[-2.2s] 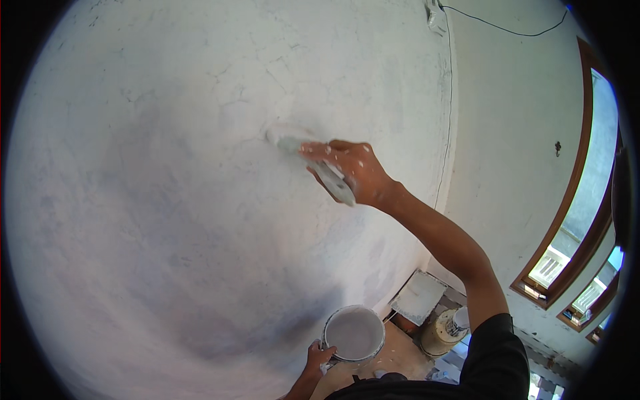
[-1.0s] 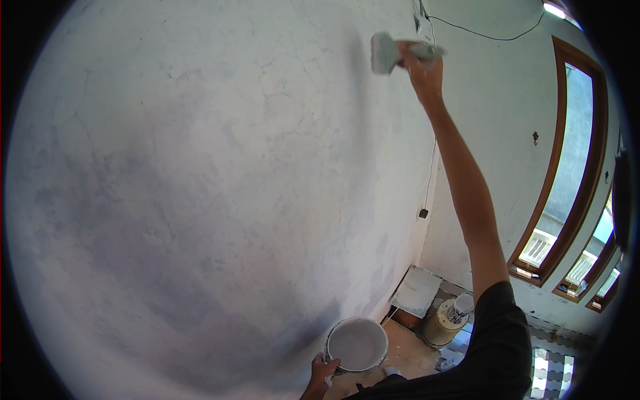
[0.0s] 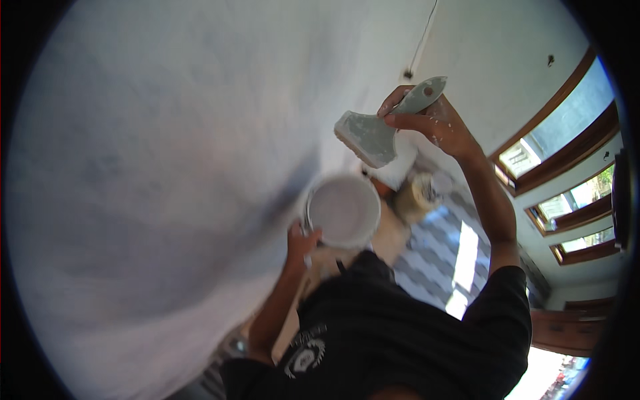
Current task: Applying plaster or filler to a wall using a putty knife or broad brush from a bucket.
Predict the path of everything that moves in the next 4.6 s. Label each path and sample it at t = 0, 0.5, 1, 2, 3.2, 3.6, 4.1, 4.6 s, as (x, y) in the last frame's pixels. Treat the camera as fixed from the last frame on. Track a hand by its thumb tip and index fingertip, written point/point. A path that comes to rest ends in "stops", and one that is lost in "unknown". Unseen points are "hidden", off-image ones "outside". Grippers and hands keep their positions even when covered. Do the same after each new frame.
wide gray-green paintbrush: (385, 125) (345, 213) (345, 208) (359, 222) (332, 227) (334, 225) (338, 226) (332, 229)
white bucket of plaster: (343, 211) (342, 224) (341, 222) (350, 231) (341, 231) (342, 235) (345, 232) (337, 229)
left hand: (322, 230)/(311, 226) (321, 239)/(311, 235) (320, 236)/(309, 231) (328, 241)/(320, 239) (328, 239)/(327, 239) (333, 245)/(329, 243) (335, 242)/(330, 244) (327, 244)/(321, 246)
right hand: (389, 123)/(385, 116) (341, 211)/(344, 209) (339, 205)/(337, 202) (353, 218)/(356, 215) (328, 225)/(331, 221) (331, 224)/(334, 218) (331, 227)/(336, 221) (323, 229)/(326, 221)

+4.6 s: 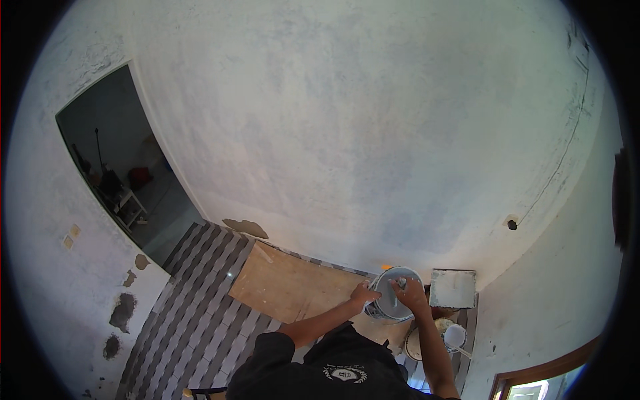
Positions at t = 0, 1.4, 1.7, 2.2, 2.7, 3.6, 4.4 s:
wide gray-green paintbrush: (397, 291) (378, 288) (386, 287) (388, 291) (396, 299) (402, 296) (403, 286)
white bucket of plaster: (396, 295) (375, 290) (372, 290) (372, 296) (381, 295) (392, 299) (396, 287)
left hand: (379, 294)/(372, 290) (356, 278)/(347, 269) (358, 274)/(349, 260) (363, 275)/(355, 261) (371, 274)/(366, 257) (380, 278)/(379, 262) (381, 267)/(378, 255)
right hand: (393, 283)/(400, 282) (374, 286)/(379, 283) (382, 279)/(387, 283) (387, 289)/(392, 289) (399, 293)/(401, 296) (405, 291)/(406, 290) (407, 284)/(405, 282)

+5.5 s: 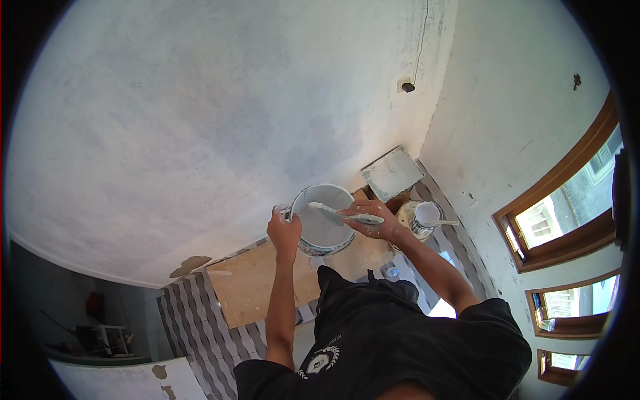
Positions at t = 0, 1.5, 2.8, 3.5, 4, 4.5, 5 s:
wide gray-green paintbrush: (343, 215) (348, 221) (316, 182) (313, 160) (312, 135) (305, 137) (297, 104)
white bucket of plaster: (323, 219) (328, 224) (300, 201) (296, 194) (291, 189) (280, 182) (275, 166)
left hand: (295, 215)/(284, 208) (299, 219)/(288, 212) (270, 186)/(260, 182) (261, 180)/(252, 175) (255, 175)/(247, 171) (248, 171)/(240, 168) (245, 161)/(236, 158)
right hand: (348, 223)/(341, 213) (352, 234)/(347, 229) (322, 184)/(317, 179) (316, 161)/(314, 157) (319, 124)/(318, 125) (321, 123)/(313, 128) (311, 93)/(303, 96)

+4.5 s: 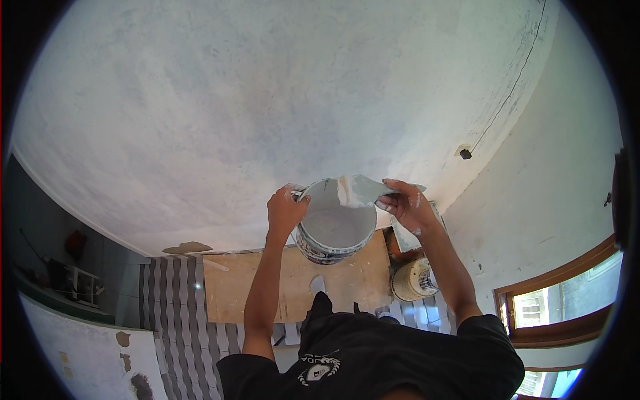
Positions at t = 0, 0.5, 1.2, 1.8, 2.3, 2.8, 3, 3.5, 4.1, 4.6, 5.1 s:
wide gray-green paintbrush: (375, 190) (381, 158) outside hidden hidden outside outside outside outside outside outside
white bucket of plaster: (334, 219) (332, 202) (334, 182) (325, 186) (331, 188) (330, 190) stops
left hand: (307, 199)/(299, 192) (306, 187)/(296, 180) (310, 164)/(303, 157) (307, 167)/(301, 161) (312, 170)/(304, 164) (311, 174)/(301, 169) (310, 174)/(302, 168) (312, 177)/(305, 171) (312, 177)/(306, 171) (306, 179)/(299, 174) (306, 179)/(297, 173)
right hand: (393, 183)/(384, 183) (397, 155)/(387, 153) outside outside unknown

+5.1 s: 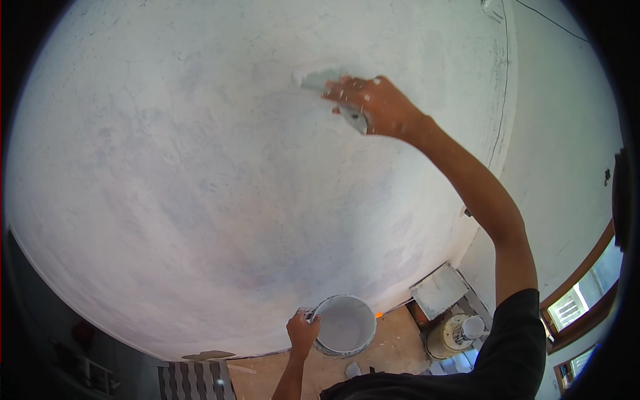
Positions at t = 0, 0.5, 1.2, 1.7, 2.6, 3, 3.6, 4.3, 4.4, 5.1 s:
wide gray-green paintbrush: (334, 94) (333, 25) (360, 31) (365, 25) (337, 20) (332, 123) (311, 41) (307, 116) (318, 162) hidden
left hand: (319, 317)/(309, 313) (319, 320)/(309, 316) (319, 322)/(308, 318) (317, 322)/(308, 317) (315, 325)/(305, 320) (311, 328)/(301, 322) (315, 331)/(302, 328) stops
right hand: (349, 107)/(326, 90) (340, 42)/(326, 27) (358, 43)/(354, 30) (375, 33)/(364, 12) (350, 32)/(337, 7) (339, 129)/(332, 116) (314, 53)/(319, 39) (310, 121)/(299, 109) (323, 159)/(317, 154) outside

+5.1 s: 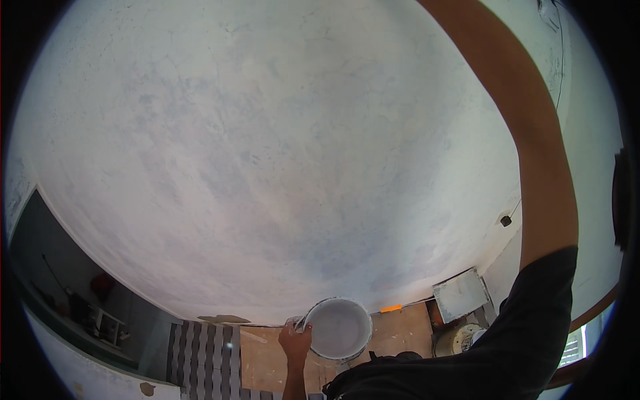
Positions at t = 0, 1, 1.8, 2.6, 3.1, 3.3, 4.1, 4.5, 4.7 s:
wide gray-green paintbrush: hidden (386, 93) (409, 137) (422, 155) (418, 184) (415, 195) (407, 231) (359, 307) (323, 331)
white bucket of plaster: (339, 329) (333, 331) (331, 332) (327, 335) (319, 337) (312, 339) (323, 335) stops
left hand: (308, 327)/(296, 324) (306, 322)/(298, 317) (305, 324)/(296, 317) (300, 327)/(289, 321) (296, 329)/(279, 322) (288, 331)/(274, 324) (298, 326)/(288, 322) stops
right hand: outside (385, 103)/(379, 89) (409, 145)/(401, 133) (424, 160)/(418, 146) unknown

